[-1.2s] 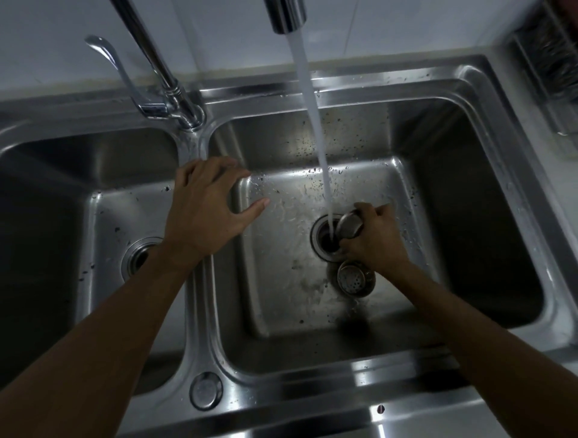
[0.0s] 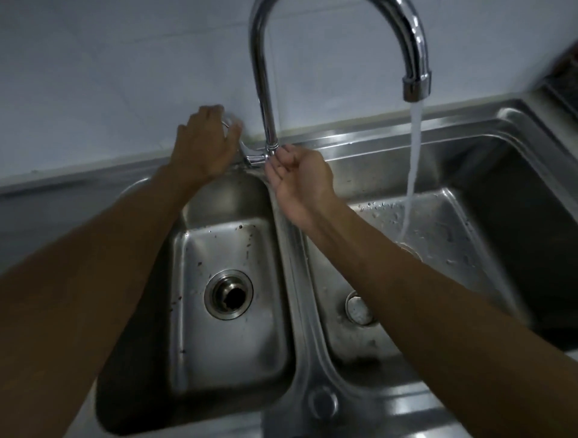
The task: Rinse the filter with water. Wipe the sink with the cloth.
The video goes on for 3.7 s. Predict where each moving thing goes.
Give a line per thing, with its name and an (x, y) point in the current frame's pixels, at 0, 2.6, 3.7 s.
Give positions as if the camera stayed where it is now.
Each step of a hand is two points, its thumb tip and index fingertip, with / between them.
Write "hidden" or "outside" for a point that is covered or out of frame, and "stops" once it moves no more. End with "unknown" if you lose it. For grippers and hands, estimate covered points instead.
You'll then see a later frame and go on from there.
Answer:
black cloth: hidden (330, 326) (372, 279)
left hand: (236, 118)/(220, 106) (332, 214)/(302, 189) (336, 216)/(304, 194)
right hand: (277, 164)/(286, 153) (342, 326)/(343, 326) (380, 274)/(381, 280)

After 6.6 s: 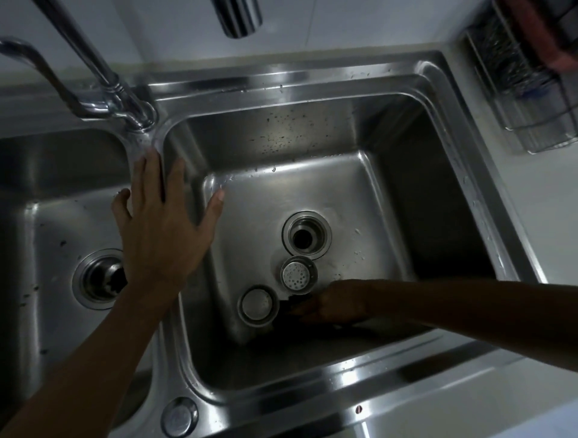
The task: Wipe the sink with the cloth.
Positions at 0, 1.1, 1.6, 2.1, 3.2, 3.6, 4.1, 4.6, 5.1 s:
black cloth: (294, 316) (239, 198) (342, 165) (222, 134) (397, 111) (443, 277) (200, 437) outside (15, 256)
left hand: (216, 193)/(172, 160) (216, 195)/(171, 161) (219, 196)/(173, 162) (208, 189)/(163, 158) (216, 193)/(176, 158) (228, 295)/(197, 239) (185, 379)/(171, 317) outside outside
right hand: (323, 318)/(298, 317) (259, 214)/(234, 198) (369, 176)/(354, 154) (239, 135)/(239, 137) (432, 134)/(438, 100) (478, 303)/(472, 264) outside outside (21, 279)/(22, 238)

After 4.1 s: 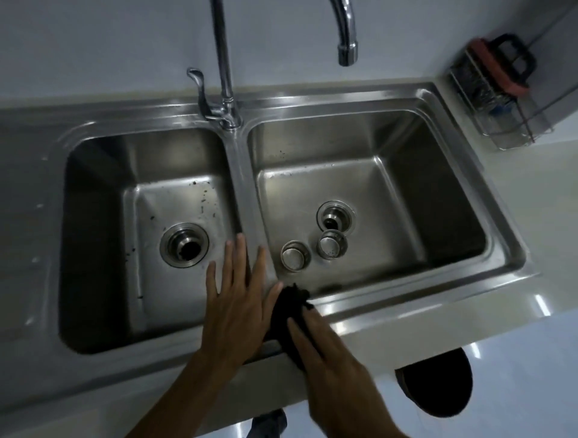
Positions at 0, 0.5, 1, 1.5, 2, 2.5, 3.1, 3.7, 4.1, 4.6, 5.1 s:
black cloth: (290, 316) (111, 334) (141, 222) (221, 186) (205, 188) (178, 295) (195, 256) (198, 236) (151, 298) (202, 219) (129, 323)
left hand: (276, 283)/(258, 249) (67, 285)/(38, 253) (64, 268)/(35, 237) (62, 267)/(32, 236) (61, 266)/(32, 235) (61, 267)/(30, 234) (61, 266)/(30, 233) (61, 266)/(32, 234) (62, 268)/(31, 235) (62, 268)/(34, 236) (71, 278)/(34, 247)
right hand: (309, 368)/(290, 332) (101, 346)/(108, 337) (124, 241)/(127, 211) (197, 208)/(214, 184) (194, 206)/(200, 180) (179, 300)/(168, 287) (184, 263)/(188, 258) (184, 214)/(182, 211) (140, 286)/(134, 275) (207, 221)/(207, 217) (138, 324)/(140, 323)

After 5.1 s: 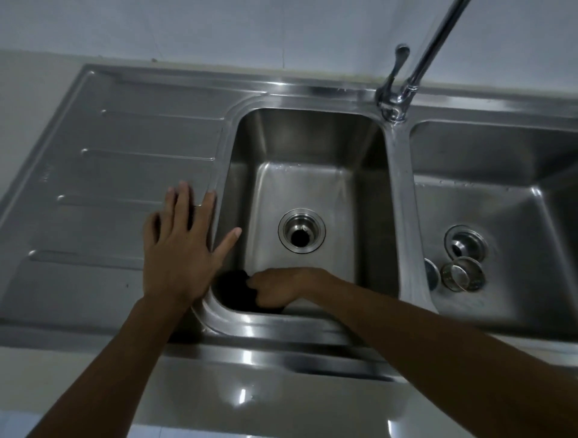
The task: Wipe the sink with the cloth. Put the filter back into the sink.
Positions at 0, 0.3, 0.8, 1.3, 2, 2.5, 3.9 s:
perforated metal sink filter: (431, 275) (431, 275) (431, 275) (431, 275) (431, 275) (431, 275) (356, 199)
perforated metal sink filter: (465, 275) (465, 275) (465, 275) (465, 275) (477, 268) (483, 244) (530, 220)
black cloth: (237, 291) (293, 300) outside outside outside hidden hidden
left hand: (233, 230)/(207, 193) (304, 281)/(274, 239) outside outside (482, 276)/(469, 251) (486, 264)/(474, 227) (364, 226)/(338, 173)
right hand: (262, 295)/(258, 294) (322, 310)/(319, 313) outside outside (478, 285)/(480, 248) (477, 261)/(485, 229) (361, 223)/(352, 170)

